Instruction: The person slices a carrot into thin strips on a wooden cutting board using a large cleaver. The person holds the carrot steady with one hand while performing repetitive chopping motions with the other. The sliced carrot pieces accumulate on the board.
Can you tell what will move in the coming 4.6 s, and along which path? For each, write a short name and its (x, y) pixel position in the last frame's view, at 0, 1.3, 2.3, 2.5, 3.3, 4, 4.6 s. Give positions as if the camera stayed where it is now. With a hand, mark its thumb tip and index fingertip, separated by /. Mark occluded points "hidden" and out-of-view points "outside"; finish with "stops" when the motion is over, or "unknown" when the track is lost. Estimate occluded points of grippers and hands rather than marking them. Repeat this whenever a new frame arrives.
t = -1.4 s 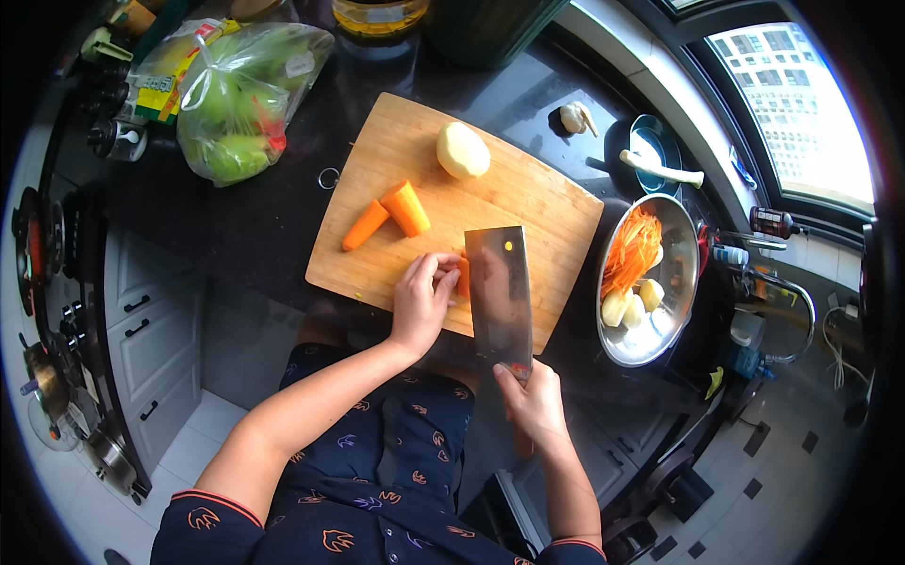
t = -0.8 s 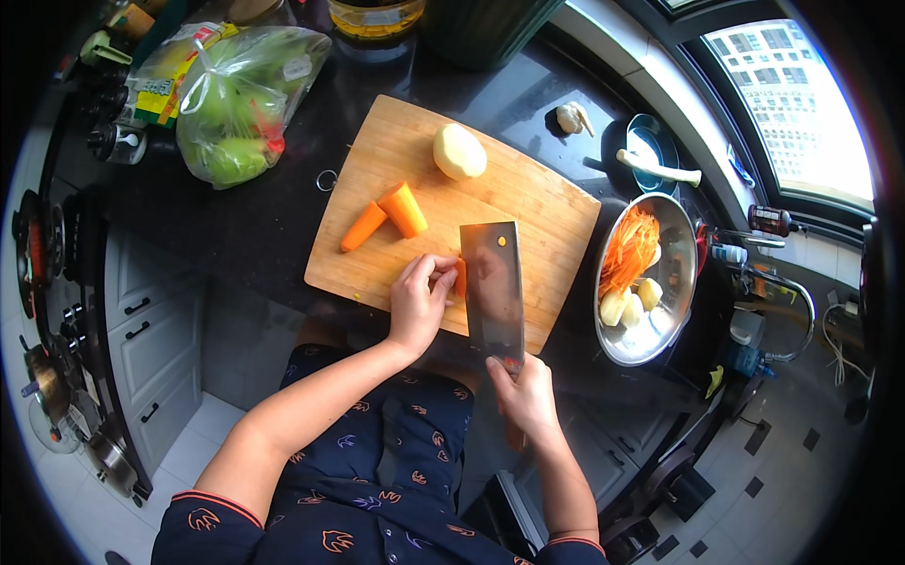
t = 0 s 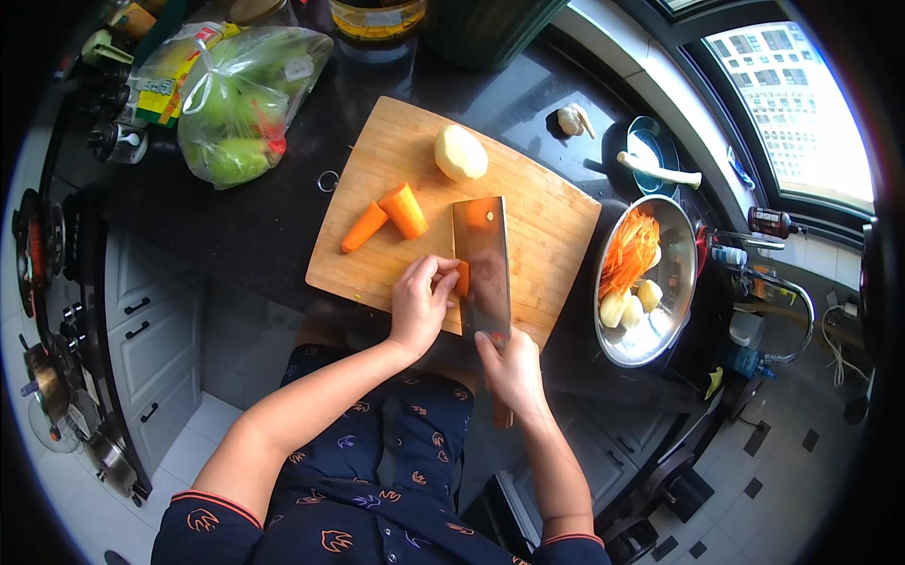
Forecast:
large steel cleaver: (485, 277) (555, 299) (551, 331) (548, 323) (546, 307) stops
stack of carrot slices: (460, 278) (485, 267) (469, 250) (471, 256) (484, 261) (469, 264) (477, 263)
left hand: (456, 274)/(455, 267) (506, 318)/(506, 242) (462, 273)/(449, 216) (473, 281)/(470, 226) (489, 281)/(491, 239) (436, 298)/(428, 235) (464, 292)/(460, 245)
right hand: (480, 334)/(484, 340) (525, 359)/(520, 361) (521, 384)/(515, 387) (516, 377)/(510, 384) (514, 364)/(510, 368) stops

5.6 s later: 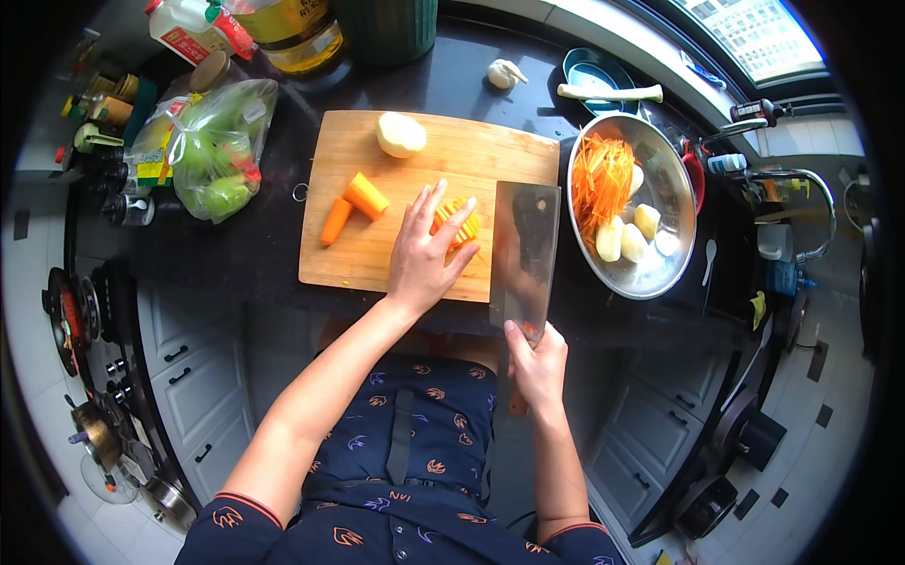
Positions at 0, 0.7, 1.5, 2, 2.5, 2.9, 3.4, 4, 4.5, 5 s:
stack of carrot slices: (454, 226) (455, 228) (437, 231) (445, 222) (441, 228) (435, 223) (430, 236) stops
left hand: (474, 246)/(472, 200) (466, 242)/(467, 205) (439, 256)/(444, 218) (461, 249)/(467, 211) (452, 254)/(451, 212) (450, 274)/(459, 222) (431, 264)/(412, 212) (436, 262)/(433, 231) (434, 261)/(425, 234) (431, 257)/(423, 225)

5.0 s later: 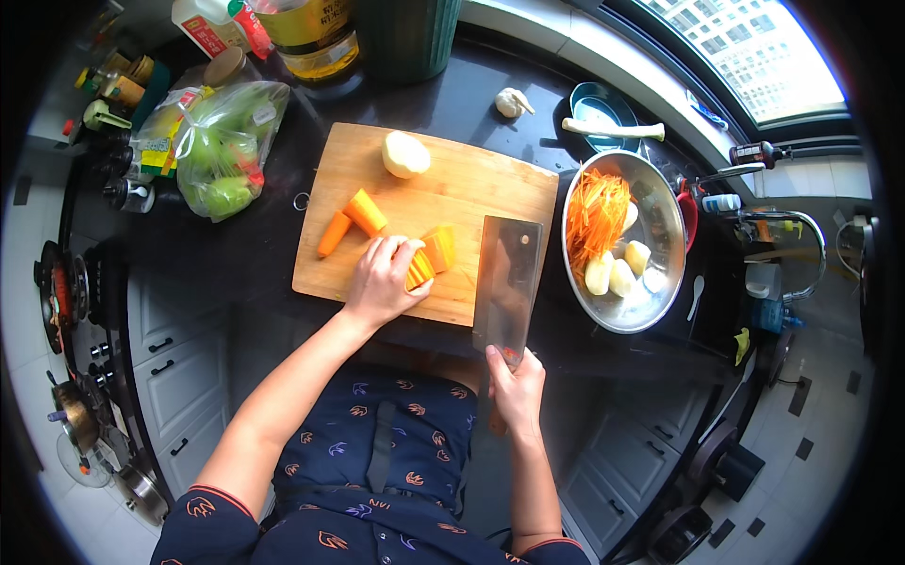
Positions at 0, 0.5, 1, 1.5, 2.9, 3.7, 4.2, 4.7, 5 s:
left hand: (424, 277)/(419, 245) (429, 283)/(440, 247) (416, 302)/(434, 273) (417, 305)/(438, 273) (443, 255)/(438, 215) (440, 275)/(442, 233) (426, 281)/(431, 241) (419, 293)/(433, 266) (420, 285)/(426, 262)

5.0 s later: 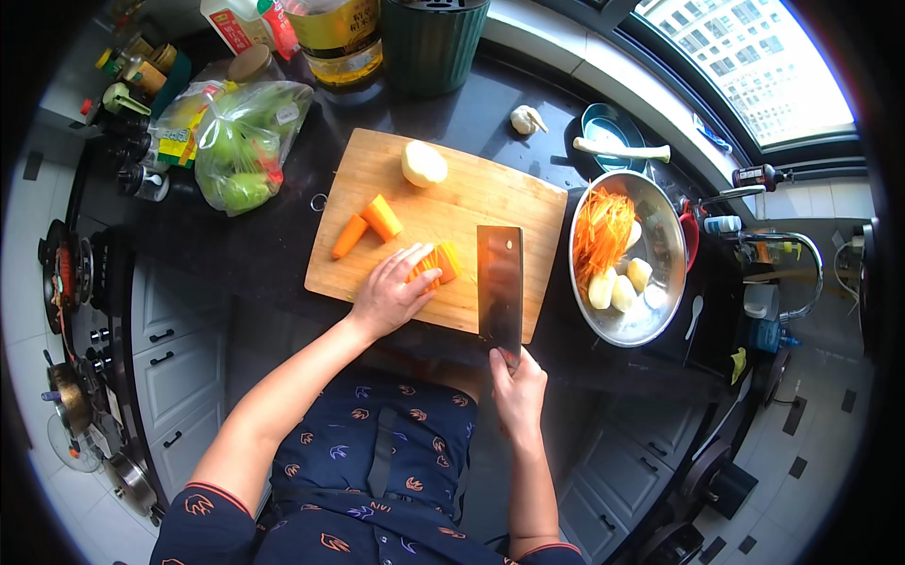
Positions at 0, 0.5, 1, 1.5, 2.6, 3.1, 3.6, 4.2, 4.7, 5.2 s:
left hand: (429, 291)/(437, 269) (431, 288)/(449, 249) (442, 279)/(446, 244) (441, 283)/(437, 235) (426, 298)/(408, 251) (435, 306)/(424, 247) (382, 309)/(393, 257) (453, 292)/(440, 237) (461, 273)/(455, 238) (459, 278)/(457, 242)

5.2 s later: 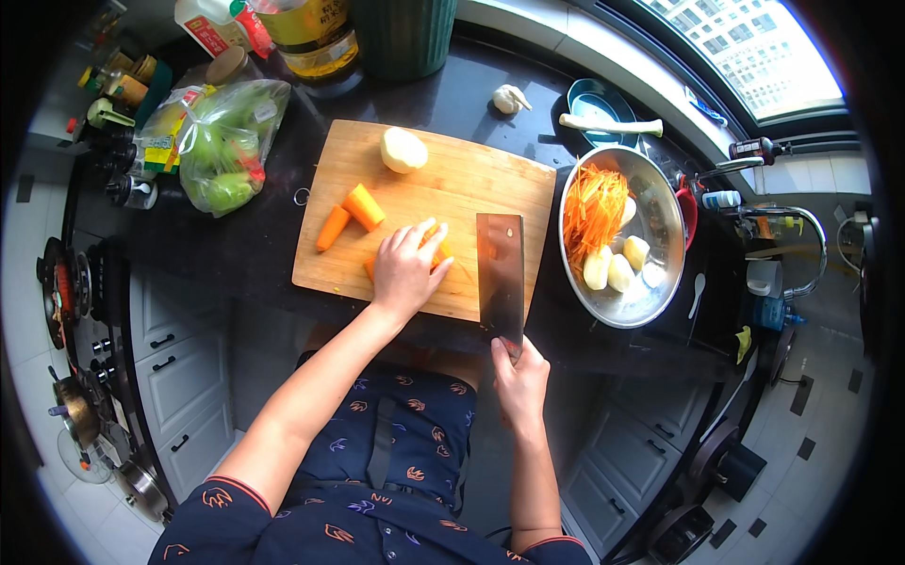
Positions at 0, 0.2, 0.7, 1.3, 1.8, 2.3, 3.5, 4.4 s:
large steel cleaver: (501, 282) (501, 278) (493, 255) (461, 261) (449, 267) (461, 266) (473, 268) (518, 181)
stack of carrot slices: (430, 254) (430, 256) (429, 254) (421, 311) stops
left hand: (448, 264)/(443, 227) (450, 276)/(447, 224) (423, 278)/(435, 245) (425, 273)/(440, 256) (420, 273)/(430, 258) (425, 277)/(438, 258) (431, 281)/(447, 257) (434, 258)/(445, 241)
right hand: (496, 342)/(498, 342) (500, 337)/(504, 338) (506, 311)/(511, 311) (495, 316)/(495, 297) (491, 324)/(492, 297) (497, 320)/(496, 299) (507, 320)/(500, 296) (520, 242)/(527, 221)

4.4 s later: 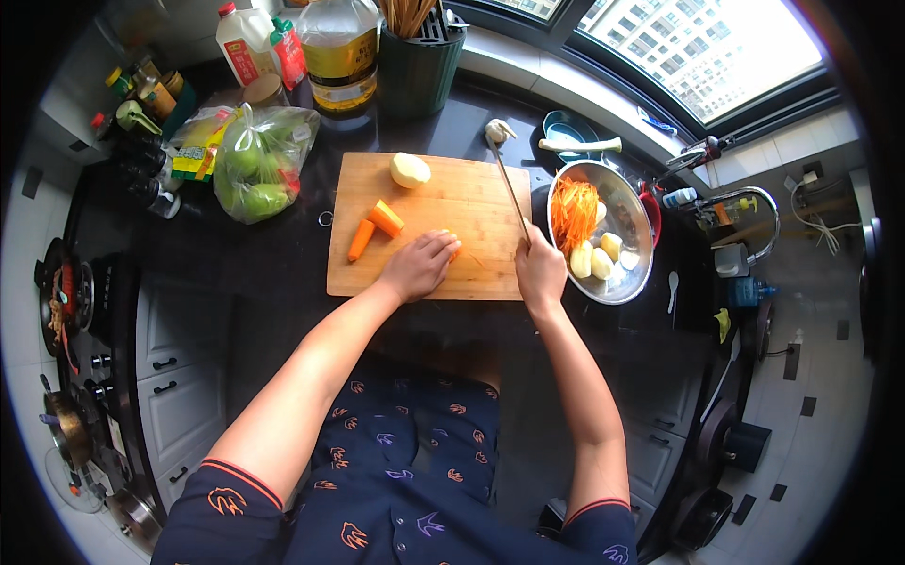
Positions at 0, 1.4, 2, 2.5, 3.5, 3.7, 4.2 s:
large steel cleaver: (511, 191) (460, 155) (471, 180) (478, 176) (470, 274) (462, 278) (458, 277)
left hand: (446, 260)/(455, 245) (437, 277)/(454, 260) (430, 299)/(452, 284) (437, 294)/(455, 280) (438, 292)/(450, 279) (435, 274)/(440, 261) (434, 286)/(442, 272)
right hand: (517, 240)/(520, 223) (500, 193)/(492, 163) (512, 224)/(504, 193) (510, 220)/(511, 191) (492, 322)/(491, 318) (488, 323)/(488, 320) (486, 325)/(486, 318)

